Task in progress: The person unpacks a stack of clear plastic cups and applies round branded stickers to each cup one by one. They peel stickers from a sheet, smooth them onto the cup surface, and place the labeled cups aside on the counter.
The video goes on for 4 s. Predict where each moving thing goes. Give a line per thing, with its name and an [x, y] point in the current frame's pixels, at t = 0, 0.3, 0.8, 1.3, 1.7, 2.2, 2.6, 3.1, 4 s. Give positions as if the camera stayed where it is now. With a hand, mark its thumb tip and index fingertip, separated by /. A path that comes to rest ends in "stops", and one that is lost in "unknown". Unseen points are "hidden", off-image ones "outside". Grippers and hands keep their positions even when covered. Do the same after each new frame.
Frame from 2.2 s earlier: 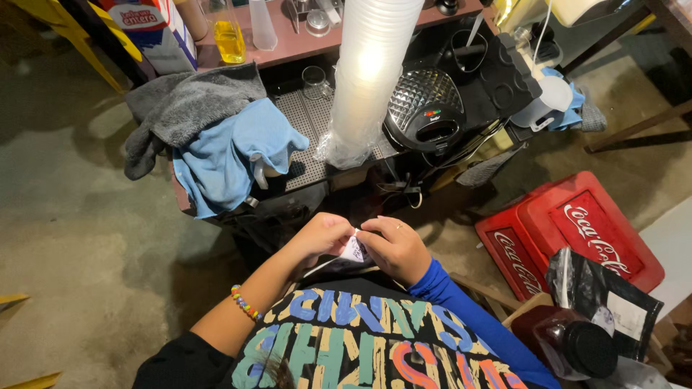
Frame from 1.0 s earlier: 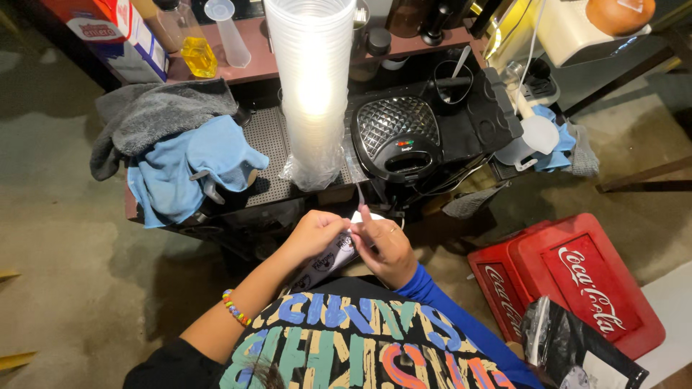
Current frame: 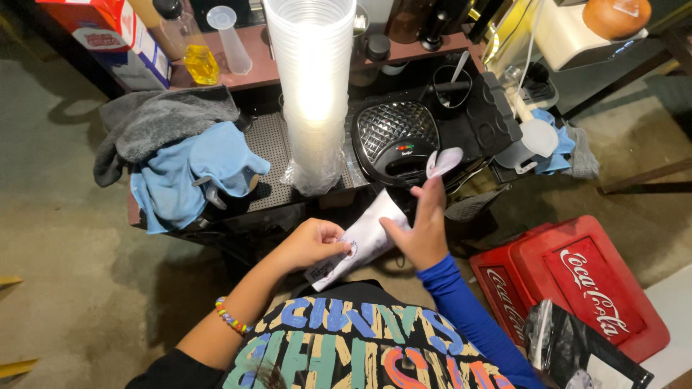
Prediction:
white sheet of round stickers: [360, 240] [348, 243] [345, 246] [408, 218] [428, 136] [400, 129] [406, 102] stops
short stack of clear plastic cups: hidden hidden hidden hidden hidden hidden hidden outside [447, 80]
round white logo sticker: [444, 162] [396, 181] [389, 217] [447, 210] [663, 111] [515, 57] [499, 35] [477, 27] outside
round white logo sticker: hidden [367, 194] [378, 196] [491, 144] [588, 100] [491, 73] [473, 54] [446, 46] [561, 19]
round white logo sticker: hidden hidden hidden hidden [535, 139] [483, 111] [454, 90] [425, 96] [524, 97]
left hand: [347, 247]/[348, 247] [350, 242]/[356, 242] [349, 227]/[354, 237] [411, 202]/[404, 216] [409, 90]/[402, 91] [348, 89]/[345, 85] [429, 87]/[417, 72] [354, 1]/outside [448, 60]/[453, 64]
right hand: [383, 217]/[436, 171] [360, 240]/[387, 199] [354, 242]/[376, 213] [418, 216]/[454, 202] [546, 144]/[584, 129] [482, 122]/[515, 68] [462, 107]/[500, 47] [435, 109]/[474, 43] [552, 82]/[633, 9]

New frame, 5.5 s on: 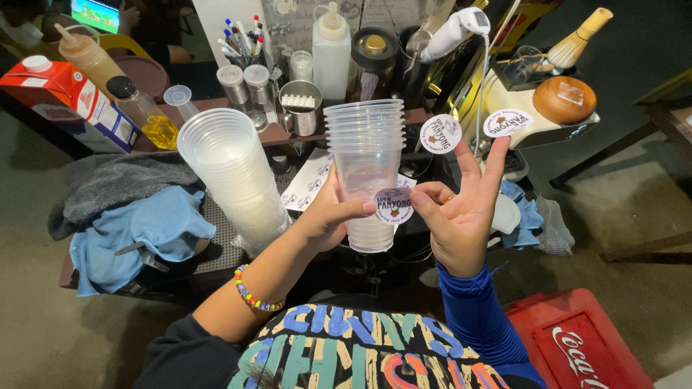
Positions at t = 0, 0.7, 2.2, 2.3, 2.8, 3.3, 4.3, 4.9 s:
short stack of clear plastic cups: [368, 173] [363, 172] [332, 167] [322, 156] [356, 167] [340, 184] [308, 262] [306, 270]
clear plastic cup: hidden hidden [330, 181] [332, 169] [383, 179] [427, 198] [375, 166] [375, 166]
clear plastic cup: hidden hidden hidden hidden hidden hidden [333, 247] [382, 218]
round white logo sticker: [507, 123] [497, 122] [435, 132] [404, 142] [455, 165] [475, 153] [382, 160] [507, 132]
round white logo sticker: [440, 134] [432, 133] [393, 134] [366, 152] [413, 168] [389, 173] [338, 185] [429, 151]
round white logo sticker: [394, 205] [387, 201] [351, 191] [353, 185] [397, 203] [399, 201] [403, 196] hidden
left hand: [371, 208]/[365, 152] [372, 207]/[364, 152] [308, 177]/[345, 156] [310, 179]/[333, 147] [344, 182]/[342, 144] [310, 150]/[354, 158] [338, 234]/[350, 231] [307, 233]/[348, 246]
right hand: [416, 194]/[504, 136] [409, 194]/[494, 136] [358, 222]/[425, 149] [382, 200]/[402, 153] [425, 212]/[456, 174] [429, 211]/[468, 164] [358, 246]/[377, 178] [427, 202]/[497, 155]

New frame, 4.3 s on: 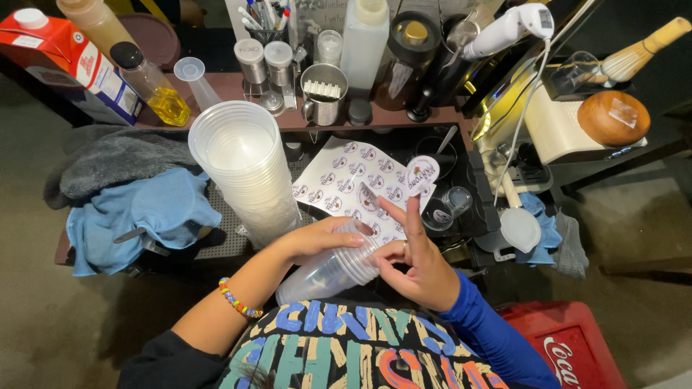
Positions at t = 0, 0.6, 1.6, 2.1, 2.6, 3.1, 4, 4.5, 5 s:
short stack of clear plastic cups: [327, 270] [325, 281] [348, 300] [347, 305] [343, 298] stops
clear plastic cup: [355, 257] [413, 234] [407, 215] [408, 221] [374, 214] [378, 211] stops
round white logo sticker: [422, 173] [574, 161] [538, 142] [548, 134] [515, 145] [500, 157] [452, 164] [447, 166] [447, 166]
round white logo sticker: [369, 196] [475, 168] [451, 159] [439, 160] [448, 194] [449, 209] [396, 216] stops
left hand: [359, 241]/[370, 235] [331, 244]/[369, 257] [384, 242]/[399, 238] [389, 253]/[403, 252] [358, 244]/[393, 215] [348, 207]/[391, 215] [361, 204]/[379, 194] stops
right hand: [384, 262]/[416, 195] [464, 223]/[557, 184] [449, 192]/[528, 160] [448, 175]/[528, 151] [468, 200]/[517, 158] [468, 206]/[505, 169] [413, 216]/[454, 177] stops

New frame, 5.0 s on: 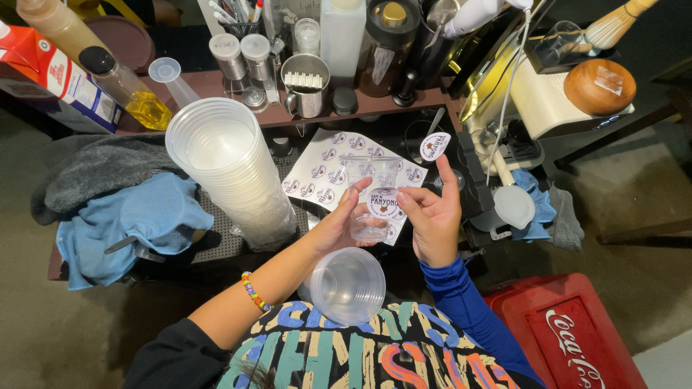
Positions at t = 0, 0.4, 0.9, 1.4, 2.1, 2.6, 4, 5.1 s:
short stack of clear plastic cups: [344, 285] [344, 285] [344, 286] [345, 287] [343, 284] [344, 284] [358, 277] [353, 275]
clear plastic cup: [371, 198] [372, 197] [370, 197] [376, 202] [373, 199] [373, 198] [492, 172] [444, 183]
round white logo sticker: [435, 146] [437, 145] [458, 147] [453, 137] [452, 136] [450, 134] [602, 108] [458, 118]
left hand: [352, 189]/[370, 179] [354, 190]/[370, 178] [355, 195]/[371, 176] [351, 189]/[389, 204] [356, 192]/[370, 182] [359, 195]/[364, 182] [394, 222]/[412, 235] [389, 220]/[405, 231]
right hand: [401, 200]/[438, 158] [401, 198]/[441, 158] [392, 200]/[453, 165] [385, 203]/[451, 152] [382, 204]/[447, 150] [378, 204]/[444, 150] [496, 174]/[580, 130] [435, 182]/[457, 132]

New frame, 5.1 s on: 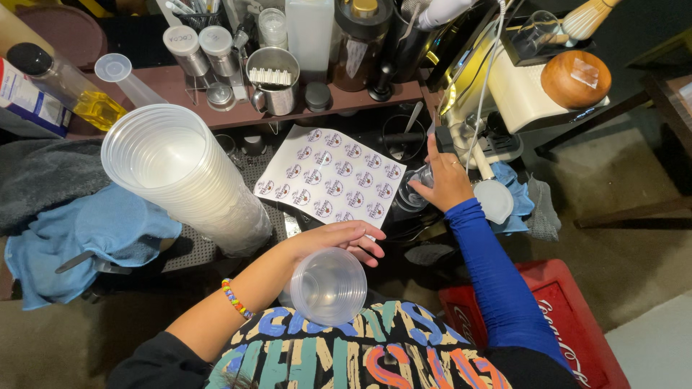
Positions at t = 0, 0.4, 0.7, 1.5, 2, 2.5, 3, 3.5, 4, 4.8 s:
short stack of clear plastic cups: [327, 286] [325, 286] [324, 289] [328, 293] [325, 293] [327, 296] stops
clear plastic cup: [412, 194] [412, 194] [412, 198] [365, 246] [352, 247] [349, 258] [351, 266] [359, 268] [393, 272] [455, 222]
clear plastic cup: [422, 186] [415, 188] [416, 195] [392, 248] [378, 249] [378, 259] [374, 265] [379, 265] [402, 267] [460, 217]
round white logo sticker: [435, 119] [418, 130] [422, 131] [498, 171] [474, 167] [467, 155] [444, 152] [457, 144] [475, 153] [517, 126]
round white logo sticker: hidden hidden hidden [390, 207] [376, 203] [377, 207] [383, 218] [390, 229] [396, 241] [434, 208]
left hand: [363, 228]/[381, 238] [362, 230]/[380, 239] [359, 232]/[377, 240] [359, 242]/[358, 195] [351, 233]/[346, 195] [347, 234]/[344, 192] [355, 241]/[346, 195] [357, 242]/[345, 200] [355, 223]/[362, 208] [340, 221]/[386, 260]
right hand: [414, 184]/[434, 134] [407, 191]/[420, 142] [411, 192]/[428, 136] [398, 250]/[483, 186] [385, 252]/[462, 185] [454, 206]/[463, 163] [437, 203]/[440, 163] [412, 210]/[454, 161] [448, 209]/[475, 164] [438, 198]/[506, 142]

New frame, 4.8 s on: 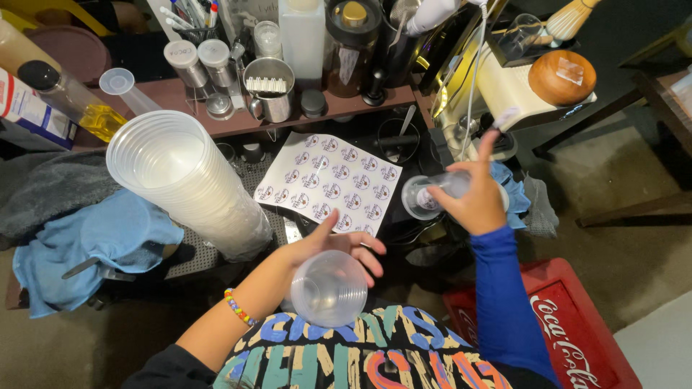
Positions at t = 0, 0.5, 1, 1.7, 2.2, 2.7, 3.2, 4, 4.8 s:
short stack of clear plastic cups: [328, 289] [317, 238] [336, 238] [321, 198] [323, 192] [322, 191] [323, 192] [322, 193] [333, 195]
clear plastic cup: [431, 194] [409, 198] stops
clear plastic cup: [438, 192] [409, 199] stops
round white logo sticker: [505, 118] [441, 118] [390, 141] [378, 207] [348, 212] [344, 210] [344, 211] [339, 213] [346, 227]
round white logo sticker: [427, 199] [410, 195] stops
left hand: [335, 212]/[382, 250] [296, 179]/[342, 189] [314, 207]/[345, 208] [306, 196]/[327, 177] [310, 209]/[322, 172] [319, 217]/[318, 168] [320, 217]/[318, 165] [335, 229]/[315, 169] [338, 227]/[320, 173]
right hand: [432, 190]/[495, 134] [389, 198]/[435, 137] [343, 234]/[387, 159] [386, 209]/[390, 186] [357, 214]/[374, 163] [353, 212]/[380, 160] [354, 213]/[385, 161] [346, 221]/[391, 160] [359, 216]/[341, 196]

